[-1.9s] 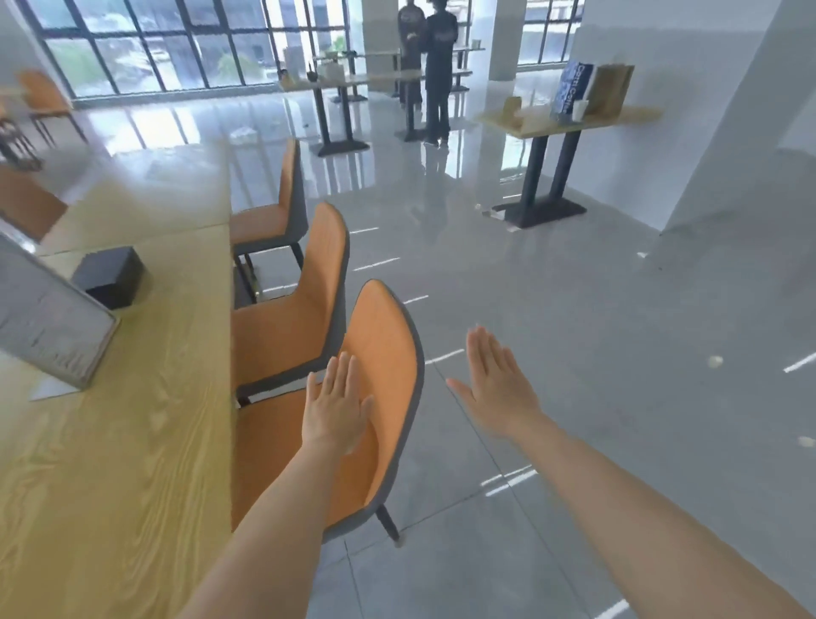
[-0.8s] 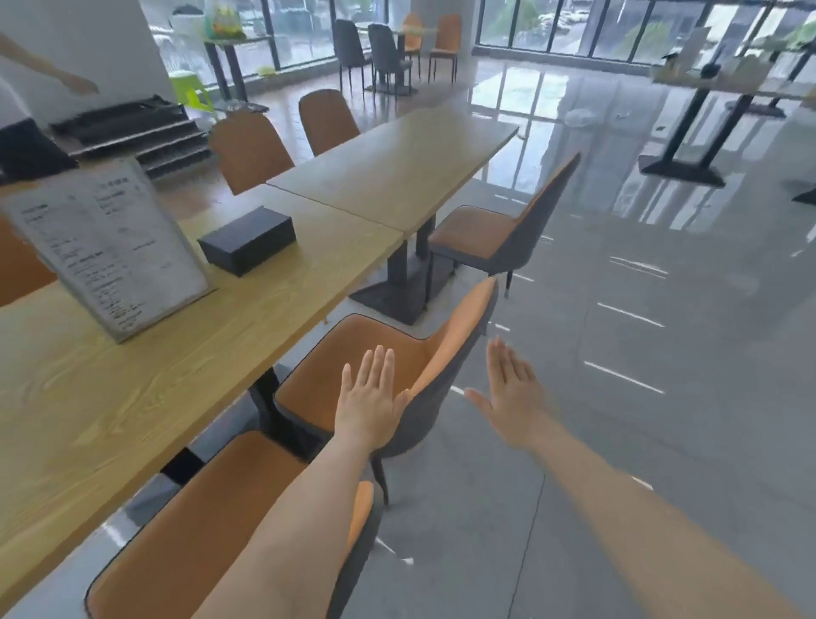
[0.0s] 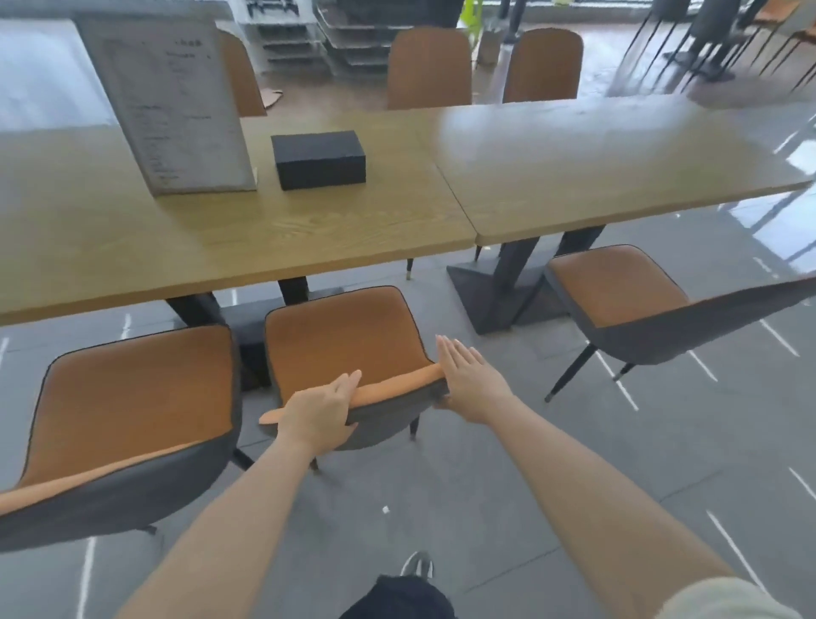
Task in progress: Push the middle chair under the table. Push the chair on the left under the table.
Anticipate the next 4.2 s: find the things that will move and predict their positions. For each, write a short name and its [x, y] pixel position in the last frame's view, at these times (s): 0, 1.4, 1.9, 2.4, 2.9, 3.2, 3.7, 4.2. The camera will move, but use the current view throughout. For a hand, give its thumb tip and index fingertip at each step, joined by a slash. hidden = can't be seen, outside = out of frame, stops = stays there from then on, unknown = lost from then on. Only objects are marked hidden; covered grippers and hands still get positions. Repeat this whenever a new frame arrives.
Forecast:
orange chair with grey back: [354, 370] [457, 346] [457, 343] [466, 341] [478, 336] stops
left hand: [359, 414]/[359, 361] [522, 358]/[519, 343] [526, 351]/[523, 334] [534, 362]/[510, 318] [296, 399]/[267, 353] [51, 533]/outside outside outside
right hand: [431, 396]/[437, 334] [608, 336]/[596, 336] [612, 330]/[600, 330] [594, 357]/[571, 300] [377, 368]/[382, 298] [146, 495]/[149, 384] [53, 519]/[33, 468] [111, 491]/[101, 490]

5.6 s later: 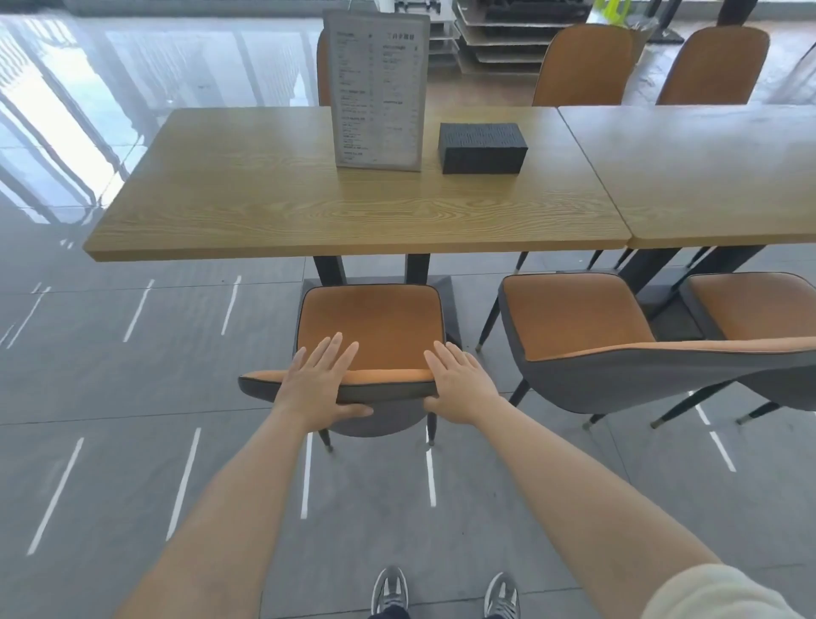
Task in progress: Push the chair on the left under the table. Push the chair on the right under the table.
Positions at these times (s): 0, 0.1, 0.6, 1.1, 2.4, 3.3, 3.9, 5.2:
left hand: [373, 403]/[355, 339] [386, 391]/[373, 336] [518, 347]/[515, 300] [755, 368]/[765, 312] outside outside outside outside
right hand: [423, 394]/[425, 346] [436, 386]/[442, 335] [594, 367]/[640, 330] outside outside outside outside outside

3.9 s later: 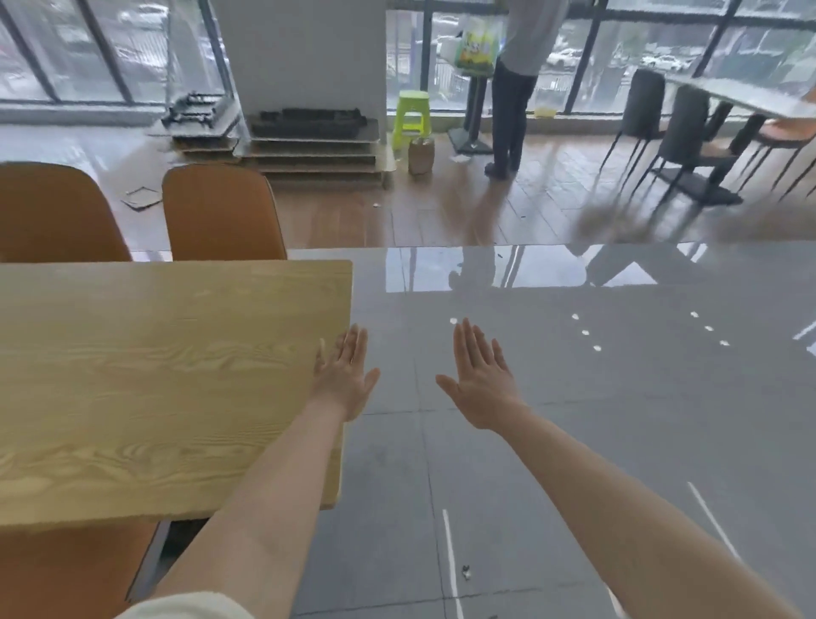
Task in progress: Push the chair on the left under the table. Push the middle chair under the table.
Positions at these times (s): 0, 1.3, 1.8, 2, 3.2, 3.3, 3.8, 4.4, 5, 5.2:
orange chair with grey back: [54, 214] [54, 214] [54, 214] [54, 214] [54, 214] [54, 214] [50, 231] [45, 245] [11, 267] [10, 269]
left hand: [374, 363]/[359, 324] [298, 170]/[272, 160] [245, 153]/[219, 147] [219, 139]/[193, 133] [73, 155]/[51, 159] [57, 156]/[34, 161] [54, 185]/[32, 192] [46, 185]/[28, 191] [8, 188]/outside [12, 188]/outside
right hand: [439, 369]/[460, 322] [324, 145]/[316, 124] [264, 126]/[250, 108] [236, 114]/[220, 98] [68, 133]/[31, 124] [49, 136]/[9, 126] [21, 180]/outside outside outside outside

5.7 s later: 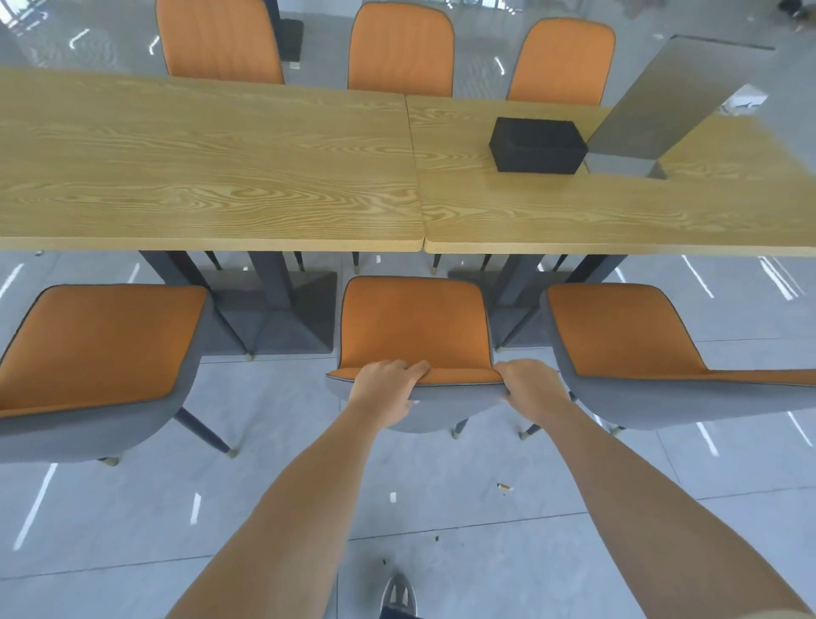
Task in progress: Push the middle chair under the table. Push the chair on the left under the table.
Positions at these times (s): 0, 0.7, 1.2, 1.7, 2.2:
orange chair with grey back: [96, 373] [96, 373] [96, 373] [96, 373] [80, 379]
left hand: [417, 392]/[424, 358] [375, 391]/[372, 327] [61, 392]/[2, 295] outside outside
right hand: [509, 385]/[504, 380] [443, 401]/[462, 362] [142, 380]/[185, 283] outside outside

